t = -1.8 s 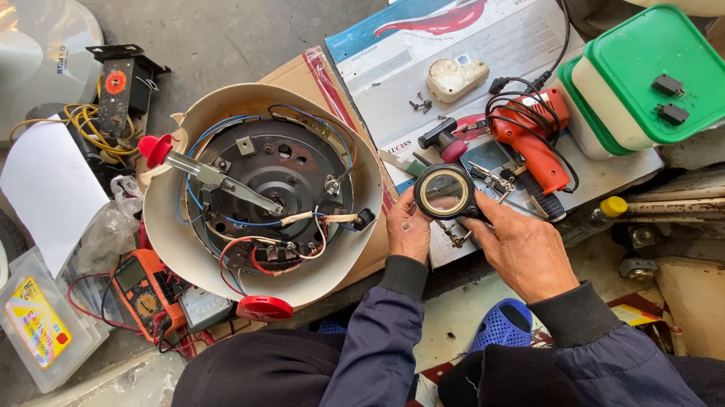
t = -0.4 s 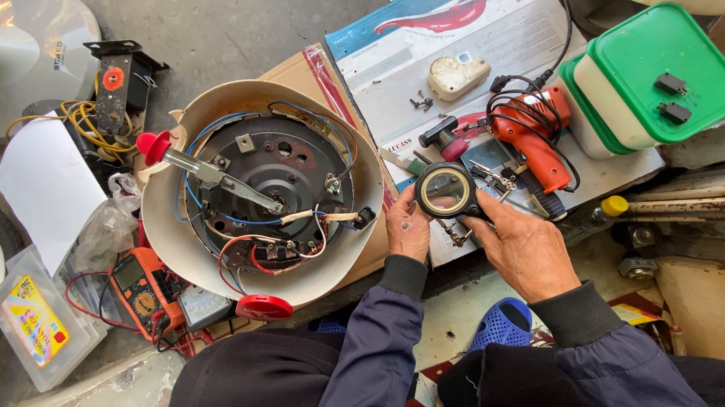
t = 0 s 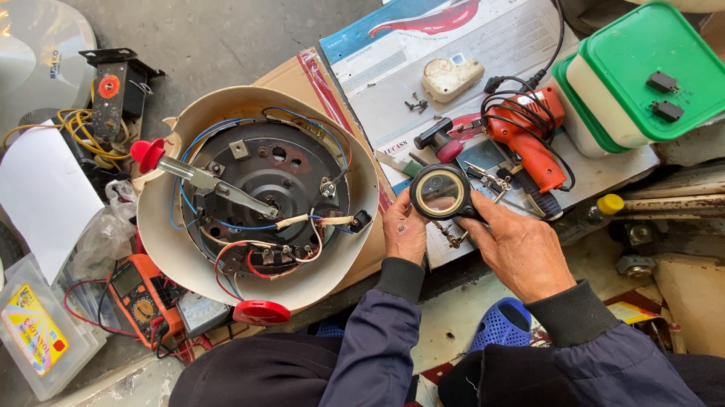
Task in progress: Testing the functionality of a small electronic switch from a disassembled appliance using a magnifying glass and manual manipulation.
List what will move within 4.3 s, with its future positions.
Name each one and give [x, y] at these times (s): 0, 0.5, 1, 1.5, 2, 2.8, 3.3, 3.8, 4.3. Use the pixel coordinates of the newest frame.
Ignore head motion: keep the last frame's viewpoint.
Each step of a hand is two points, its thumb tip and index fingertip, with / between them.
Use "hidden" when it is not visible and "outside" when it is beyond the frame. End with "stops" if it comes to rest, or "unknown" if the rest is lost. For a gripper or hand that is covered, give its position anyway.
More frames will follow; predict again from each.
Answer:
small black micro switch: [663, 81] [663, 81] [663, 81] [663, 81] [663, 81] [663, 81] [588, 156] [467, 278] [420, 342]
left hand: [429, 190]/[433, 181] [423, 193]/[431, 182] [385, 247]/[386, 241] [392, 347]/[409, 318] unknown
right hand: [461, 220]/[466, 192] [459, 223]/[465, 193] [499, 252]/[510, 193] [595, 276]/[582, 172] [499, 357]/[479, 157] outside [661, 62]/[664, 73] [490, 285]/[466, 255] [445, 336]/[430, 314]

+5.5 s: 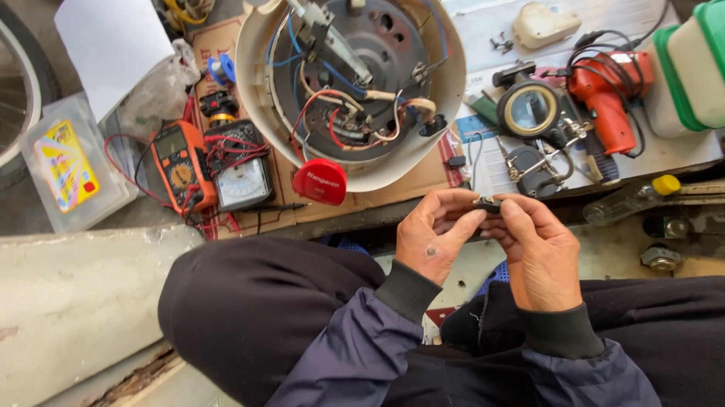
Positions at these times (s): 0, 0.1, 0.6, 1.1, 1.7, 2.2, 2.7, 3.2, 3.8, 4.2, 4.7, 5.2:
small black micro switch: [488, 205] [485, 206] [486, 209] [494, 212] [507, 214] [500, 207] [500, 208] [485, 198] [482, 175] [481, 160] hidden hidden
left hand: [480, 214]/[473, 196] [476, 213]/[468, 193] [471, 208]/[471, 198] [477, 212]/[476, 207] [488, 220]/[489, 211] [481, 216]/[481, 207] [500, 224]/[491, 188] [475, 203]/[485, 188] [481, 184]/[479, 166] [479, 167]/[474, 159] [498, 132]/[492, 120] [507, 123]/[507, 111]
right hand: [508, 208]/[499, 197] [504, 208]/[498, 197] [504, 211]/[500, 200] [513, 207]/[506, 201] [524, 203]/[518, 201] [517, 211]/[511, 195] [518, 212]/[515, 194] [522, 205]/[509, 192] [555, 165]/[543, 155] [573, 175]/[560, 163] [549, 159]/[561, 130] [553, 146]/[559, 123]

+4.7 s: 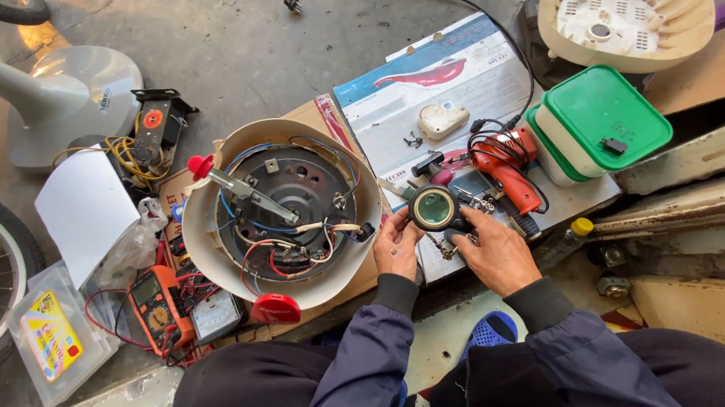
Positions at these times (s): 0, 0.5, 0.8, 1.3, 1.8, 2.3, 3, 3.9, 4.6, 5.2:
left hand: [416, 219]/[410, 209] [422, 210]/[420, 199] stops

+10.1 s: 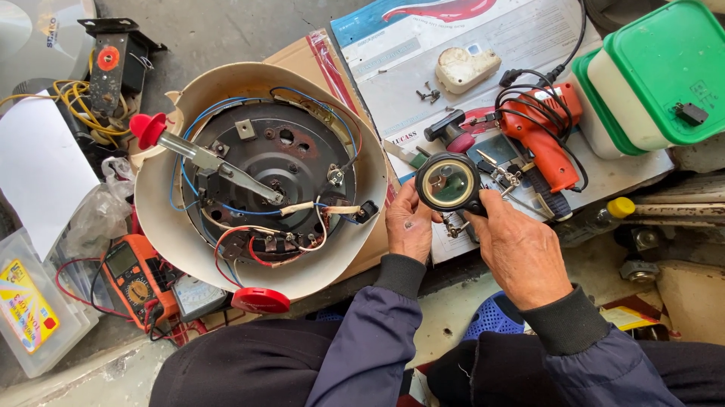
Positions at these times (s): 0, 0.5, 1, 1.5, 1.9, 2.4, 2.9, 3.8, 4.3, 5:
left hand: [431, 185]/[432, 173] [431, 185]/[432, 172] [432, 187]/[433, 173] [434, 183]/[433, 173] [432, 183]/[433, 173] [432, 185]/[433, 174] [429, 183]/[431, 171] [425, 185]/[427, 172] [393, 211]/[386, 201] [393, 268]/[385, 246]
right hand: [471, 219]/[481, 209] [475, 218]/[483, 207] [473, 218]/[484, 208] [473, 219]/[482, 208] [472, 219]/[481, 209] [472, 220]/[481, 209] [472, 219]/[480, 207] [472, 220]/[482, 208] [472, 220]/[481, 186] outside

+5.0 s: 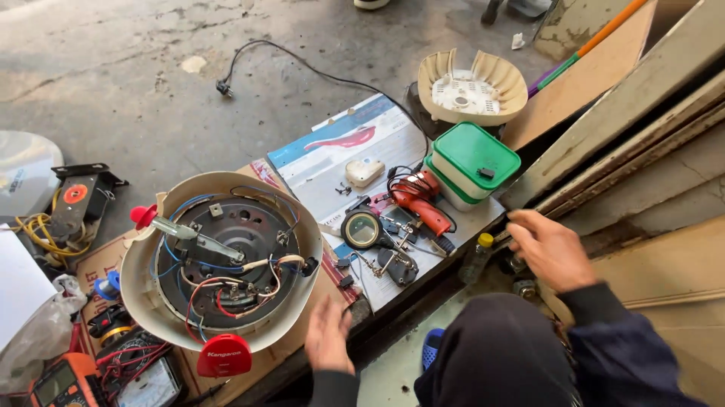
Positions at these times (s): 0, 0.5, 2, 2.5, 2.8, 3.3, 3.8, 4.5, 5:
small black micro switch: [486, 173] [489, 176] [390, 298] [376, 298] stops
right hand: [513, 227]/[508, 219] [487, 179]/[491, 172] [398, 295]/[386, 323] [391, 297]/[383, 290] [384, 297]/[381, 288] [384, 293]/[378, 292] [385, 293]/[379, 292] [385, 300]/[380, 287] [387, 301]/[383, 288]

